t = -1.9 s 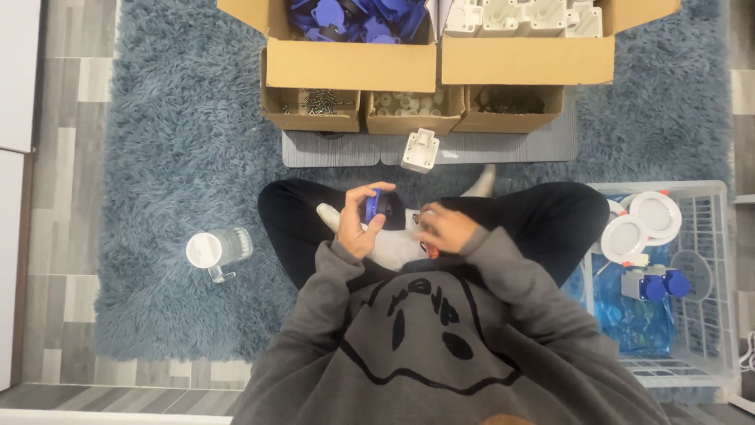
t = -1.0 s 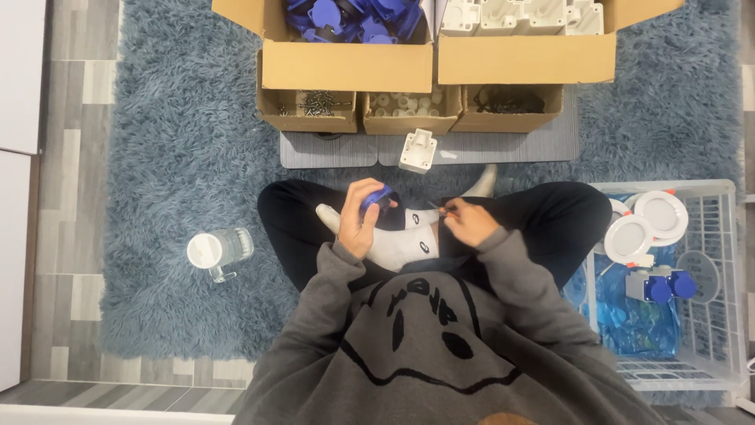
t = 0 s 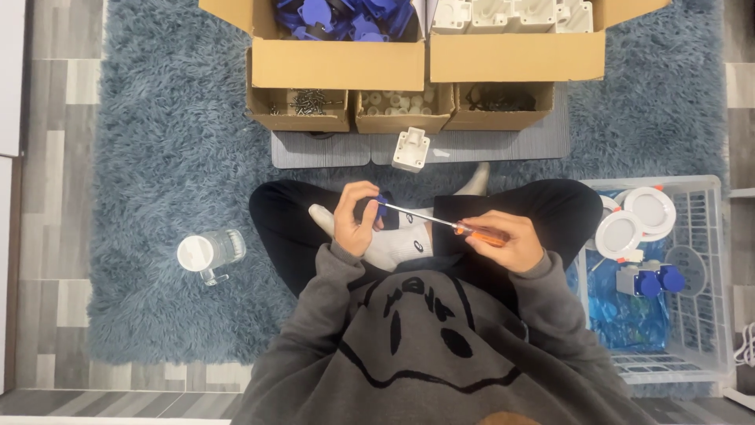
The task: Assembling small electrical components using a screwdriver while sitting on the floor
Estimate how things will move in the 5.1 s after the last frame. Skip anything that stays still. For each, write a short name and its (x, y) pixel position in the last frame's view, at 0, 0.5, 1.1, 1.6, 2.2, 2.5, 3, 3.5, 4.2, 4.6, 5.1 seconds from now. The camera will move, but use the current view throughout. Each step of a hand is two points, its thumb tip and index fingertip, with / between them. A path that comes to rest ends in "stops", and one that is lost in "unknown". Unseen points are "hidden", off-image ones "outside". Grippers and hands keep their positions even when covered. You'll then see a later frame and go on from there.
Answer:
left hand: (372, 198)/(377, 193) (384, 202)/(386, 202) (388, 199)/(390, 204) (382, 198)/(383, 199) (382, 198)/(383, 201) (382, 197)/(382, 201) (381, 195)/(381, 199) (382, 194)/(380, 200) (383, 194)/(381, 200) (380, 192)/(380, 199) (377, 190)/(376, 197)
right hand: (466, 241)/(465, 224) (465, 239)/(464, 226) (466, 245)/(462, 230) (462, 242)/(460, 226) (454, 244)/(454, 227) (447, 247)/(448, 233) (448, 244)/(451, 229) (456, 243)/(450, 230) (456, 243)/(453, 228) (450, 244)/(450, 230) (450, 242)/(449, 228)

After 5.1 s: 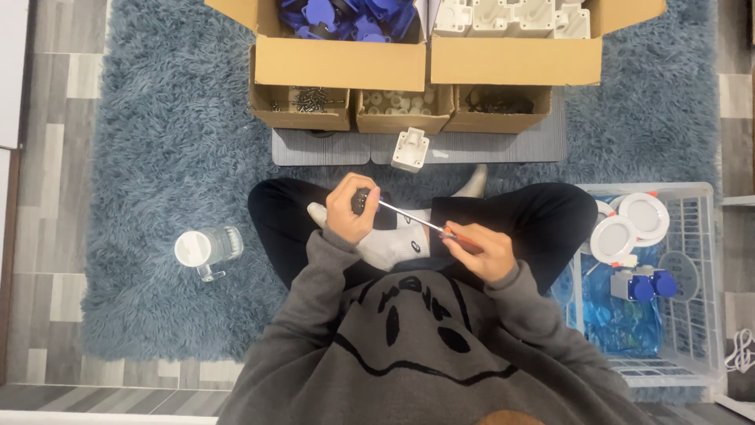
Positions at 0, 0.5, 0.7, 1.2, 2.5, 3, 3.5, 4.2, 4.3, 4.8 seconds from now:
right hand: (447, 241)/(447, 226) (448, 241)/(446, 226) (444, 240)/(446, 227) (447, 241)/(448, 227) (445, 244)/(445, 230) (444, 245)/(445, 232) (445, 246)/(445, 232) (446, 247)/(445, 230) (446, 248)/(438, 233) (446, 246)/(438, 240)

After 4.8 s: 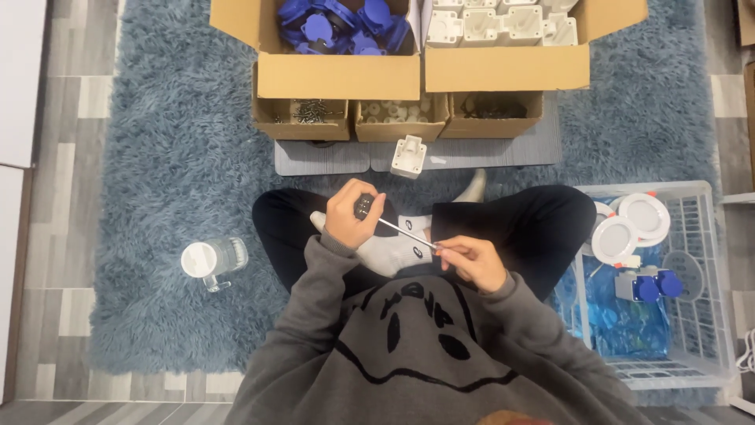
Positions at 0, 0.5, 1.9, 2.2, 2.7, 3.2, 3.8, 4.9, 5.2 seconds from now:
blue and black socket with flip lid: (365, 205) (361, 212) (353, 211) (385, 203) (438, 186) (443, 185) stops
orange-handled screwdriver: (436, 247) (440, 249) (448, 215) (430, 213) (450, 193) stops
left hand: (383, 194)/(376, 200) (381, 203)/(375, 209) (375, 219)/(360, 195) (404, 213)/(394, 186) (431, 174)/(450, 171) (436, 173)/(455, 173) (434, 171)/(452, 196) (442, 177)/(456, 182) (440, 180)/(461, 179)
right hand: (447, 251)/(438, 246) (444, 256)/(441, 244) (446, 228)/(446, 211) (430, 239)/(426, 220) (447, 209)/(462, 167) (432, 202)/(444, 162) (480, 191)/(457, 189) (434, 206)/(447, 170) (433, 206)/(449, 167)

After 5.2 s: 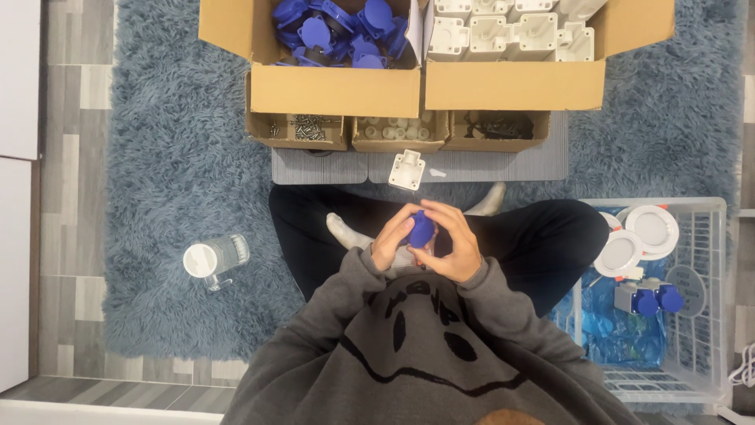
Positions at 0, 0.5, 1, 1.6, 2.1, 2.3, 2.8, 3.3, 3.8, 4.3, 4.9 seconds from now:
blue and black socket with flip lid: (420, 230) (419, 221) (419, 221) (417, 219) (424, 215) (420, 218) (419, 214) (420, 211) (421, 216) stops
left hand: (415, 221)/(438, 218) (434, 240)/(424, 200) (432, 241)/(423, 201) (402, 212)/(417, 201) (426, 233)/(420, 194) (417, 219)/(420, 194) (426, 228)/(421, 198) (421, 225)/(418, 195) (425, 232)/(420, 199) (427, 240)/(420, 200) (422, 231)/(423, 203)
right hand: (409, 244)/(424, 209) (437, 228)/(437, 196) (433, 227)/(433, 205) (431, 227)/(429, 214) (430, 227)/(436, 198) (426, 228)/(431, 207) (432, 220)/(428, 196) (426, 228)/(430, 197) (429, 228)/(429, 205) stops

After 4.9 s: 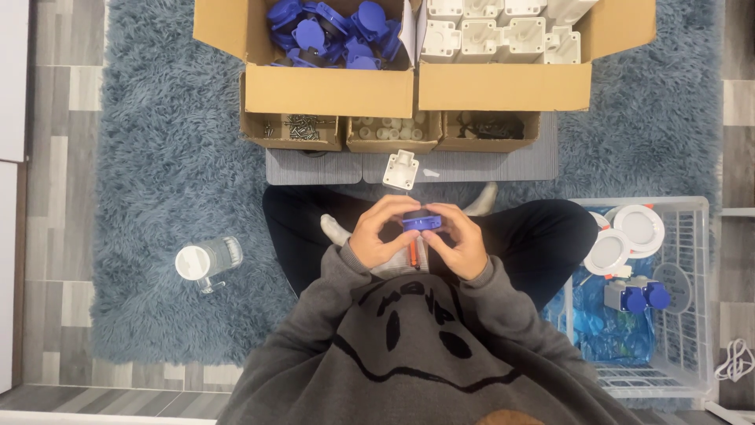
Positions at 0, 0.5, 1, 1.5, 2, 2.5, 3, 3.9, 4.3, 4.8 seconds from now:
blue and black socket with flip lid: (420, 221) (420, 220) (421, 224) (422, 222) (422, 223) (419, 226) (416, 228) (349, 147) (278, 36) (274, 37)
left hand: (418, 232)/(420, 205) (420, 235)/(421, 207) (423, 239)/(424, 209) (420, 235)/(418, 200) (422, 240)/(421, 212) (413, 229)/(416, 201) (423, 244)/(418, 209) (366, 161)/(354, 129) (290, 82)/(294, 66) (406, 183)/(388, 147)
right hand: (423, 232)/(428, 206) (426, 231)/(428, 198) (421, 238)/(429, 204) (423, 236)/(428, 213) (428, 233)/(430, 205) (425, 237)/(429, 216) (423, 240)/(430, 203) (428, 230)/(425, 216) (429, 230)/(426, 216) (422, 180)/(421, 163)

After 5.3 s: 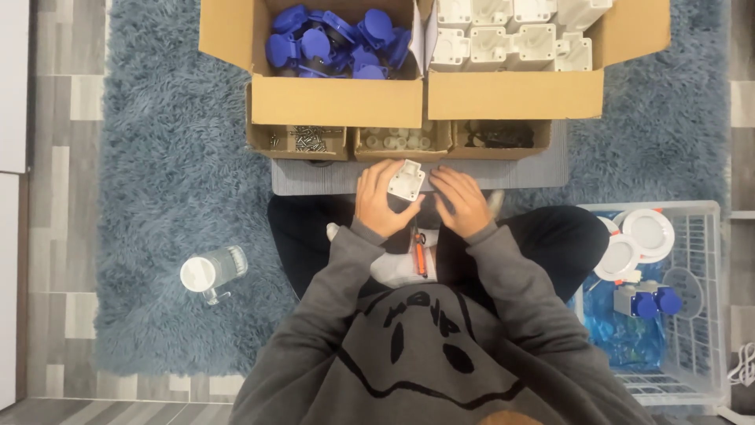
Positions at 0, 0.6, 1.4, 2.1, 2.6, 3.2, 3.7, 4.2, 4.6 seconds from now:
white plastic socket housing: (407, 181) (410, 183) (424, 187) (414, 191) (411, 181) stops
left hand: (424, 197)/(404, 160) (419, 201)/(410, 163) (422, 203)/(423, 169) (416, 205)/(414, 172) (419, 194)/(411, 160) stops
right hand: (436, 192)/(430, 176) (447, 187)/(435, 185) (460, 190)/(456, 180) (422, 181)/(417, 173) (418, 166)/(412, 162) (418, 168)/(415, 167) stops

